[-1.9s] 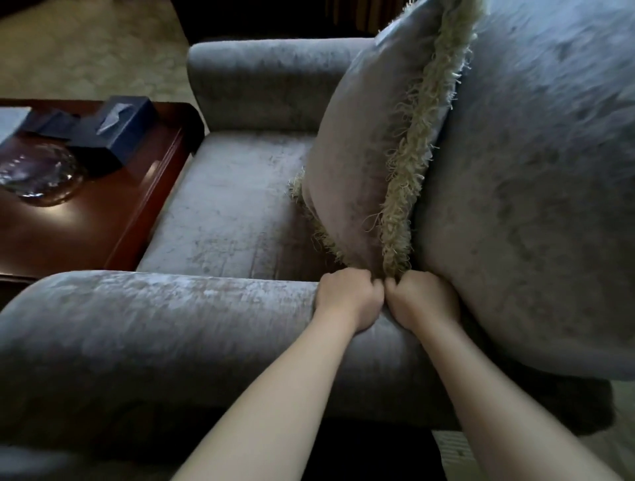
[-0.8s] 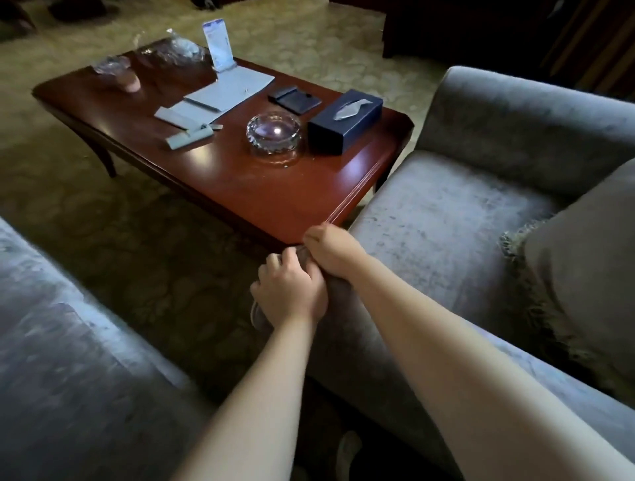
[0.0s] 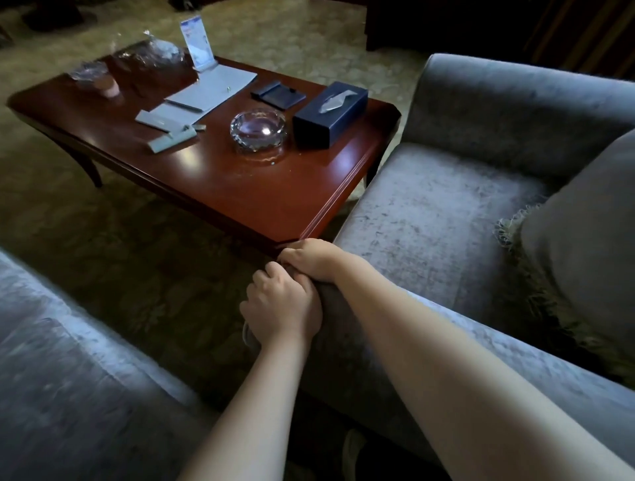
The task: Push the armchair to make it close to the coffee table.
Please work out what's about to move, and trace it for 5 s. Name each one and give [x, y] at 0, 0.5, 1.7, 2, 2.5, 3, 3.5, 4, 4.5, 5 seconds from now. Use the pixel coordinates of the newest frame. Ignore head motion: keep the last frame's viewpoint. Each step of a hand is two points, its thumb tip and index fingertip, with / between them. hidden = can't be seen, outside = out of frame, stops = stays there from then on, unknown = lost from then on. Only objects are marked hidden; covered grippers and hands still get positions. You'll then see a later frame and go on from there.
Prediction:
grey velvet armchair: [486, 278] [518, 300] outside outside [623, 340] outside outside [619, 358] [612, 344] [535, 320]
left hand: [289, 274]/[273, 276] [287, 295]/[277, 304] outside outside outside outside outside outside [492, 358]/[455, 328] [304, 290]/[268, 293]
right hand: [282, 254]/[285, 266] [278, 273]/[283, 279] outside outside outside outside outside outside [616, 407]/[598, 391] [337, 294]/[349, 289]

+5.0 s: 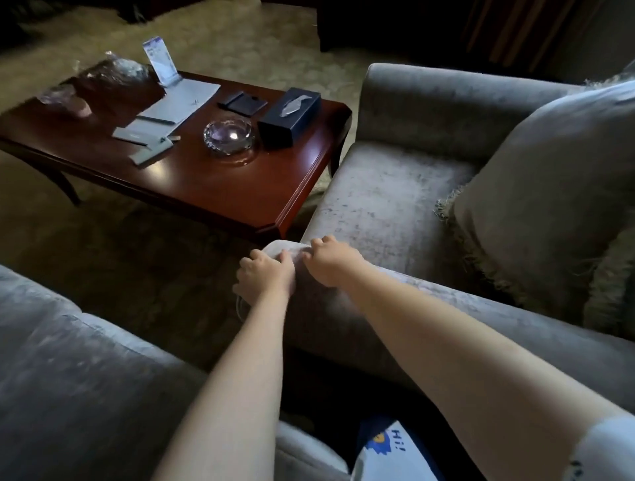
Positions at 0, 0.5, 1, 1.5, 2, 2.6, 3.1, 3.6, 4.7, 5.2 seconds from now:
grey velvet armchair: [437, 248] [415, 254] [411, 250] [424, 254] [481, 262] [496, 266] [496, 259] [488, 267] [477, 280] [441, 255]
left hand: [280, 251]/[254, 259] [273, 255]/[256, 259] [267, 259]/[257, 262] [268, 273]/[257, 275] [321, 253]/[293, 253] [613, 333]/[581, 340] [604, 327]/[580, 344] [595, 349]/[572, 359] [545, 355]/[516, 350] [270, 261]/[253, 269]
right hand: [304, 249]/[314, 248] [253, 248]/[254, 245] [259, 244]/[261, 253] [258, 255]/[262, 266] [476, 289]/[483, 293] [614, 331]/[606, 338] [597, 329]/[589, 346] [599, 353]/[596, 367] [574, 372]/[591, 383] [277, 253]/[270, 259]

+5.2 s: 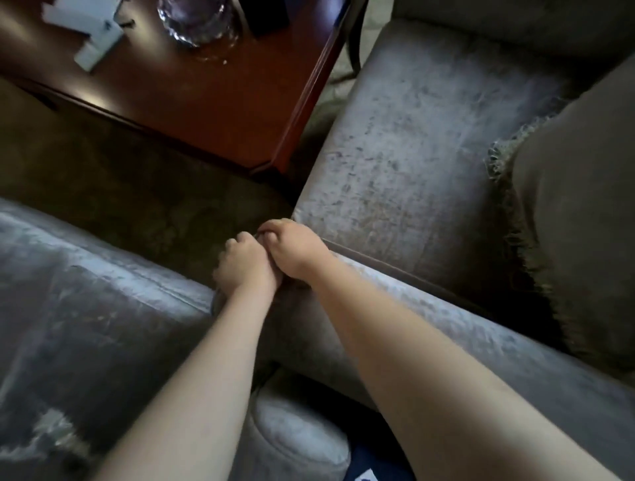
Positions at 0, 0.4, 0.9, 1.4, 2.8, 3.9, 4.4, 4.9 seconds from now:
grey velvet armchair: [481, 238] [456, 243] [461, 237] [500, 241] [552, 265] outside outside hidden
left hand: [260, 240]/[243, 244] [255, 238]/[243, 237] [255, 257]/[248, 256] [316, 257]/[291, 247] [610, 403]/[567, 372] outside outside outside
right hand: [267, 233]/[260, 233] [262, 229]/[252, 221] [258, 245]/[254, 249] [381, 273]/[386, 288] outside outside outside outside

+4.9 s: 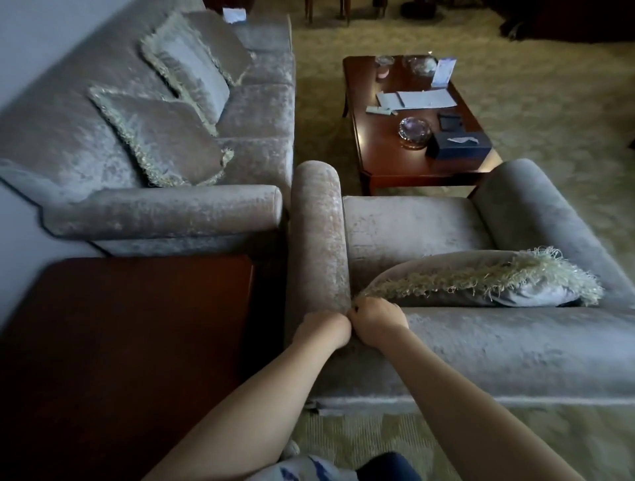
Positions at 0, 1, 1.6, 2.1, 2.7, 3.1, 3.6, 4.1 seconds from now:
grey velvet armchair: [432, 243] [459, 272] [436, 273] [485, 274] [552, 251] [571, 250] [590, 272] [578, 286]
left hand: [330, 326]/[325, 324] [327, 355]/[314, 357] [324, 363]/[310, 368] [447, 352]/[433, 327] outside outside outside outside
right hand: [350, 306]/[355, 311] [362, 351]/[381, 351] [363, 368]/[377, 363] [458, 331]/[455, 337] outside outside outside outside

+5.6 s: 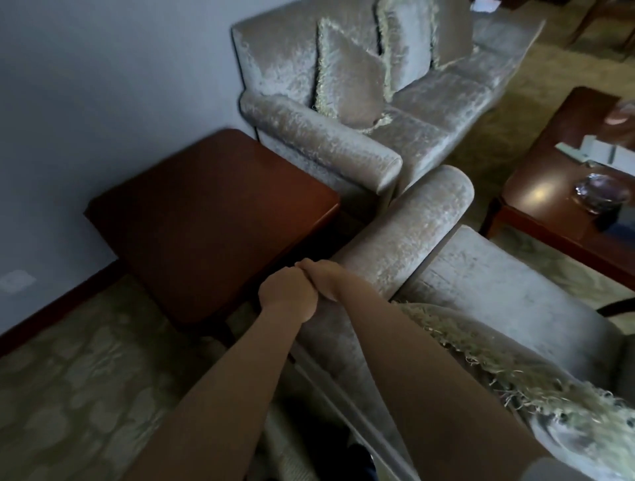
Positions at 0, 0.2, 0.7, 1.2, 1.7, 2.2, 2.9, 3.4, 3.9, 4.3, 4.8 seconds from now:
grey velvet armchair: [486, 312] [482, 316] [453, 326] [532, 370] outside outside outside [572, 423] [466, 346] [438, 327] [452, 354]
left hand: [299, 279]/[294, 290] [283, 306]/[278, 311] [269, 308]/[263, 301] [430, 385]/[428, 365] outside outside outside outside [290, 297]/[271, 306] [283, 297]/[269, 314] [257, 338]/[250, 351]
right hand: [292, 260]/[295, 279] [276, 283]/[279, 302] [270, 284]/[274, 297] [440, 370]/[433, 375] outside outside outside outside [304, 294]/[306, 295] [279, 294]/[275, 306] [265, 328]/[262, 336]

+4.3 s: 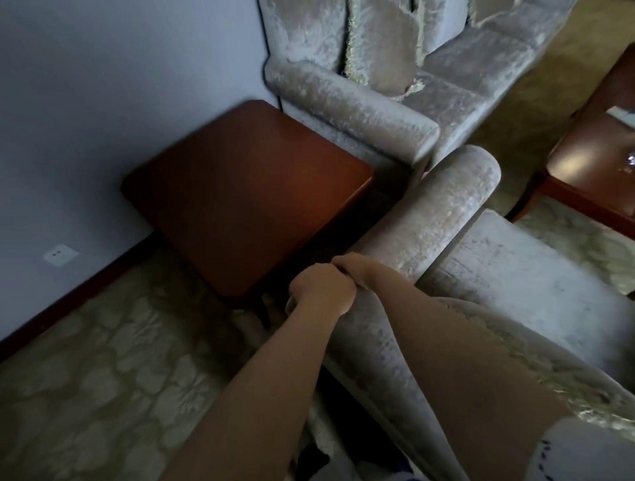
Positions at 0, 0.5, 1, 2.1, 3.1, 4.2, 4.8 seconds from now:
grey velvet armchair: [506, 303] [522, 330] [522, 343] outside outside [530, 380] [515, 378]
left hand: [339, 272]/[324, 289] [317, 312]/[309, 324] [317, 303]/[300, 311] outside outside [307, 302]/[287, 310] [290, 318]/[288, 332]
right hand: [331, 269]/[328, 281] [322, 302]/[317, 309] [325, 295]/[327, 304] outside outside [339, 308]/[342, 309] [285, 302]/[292, 310]

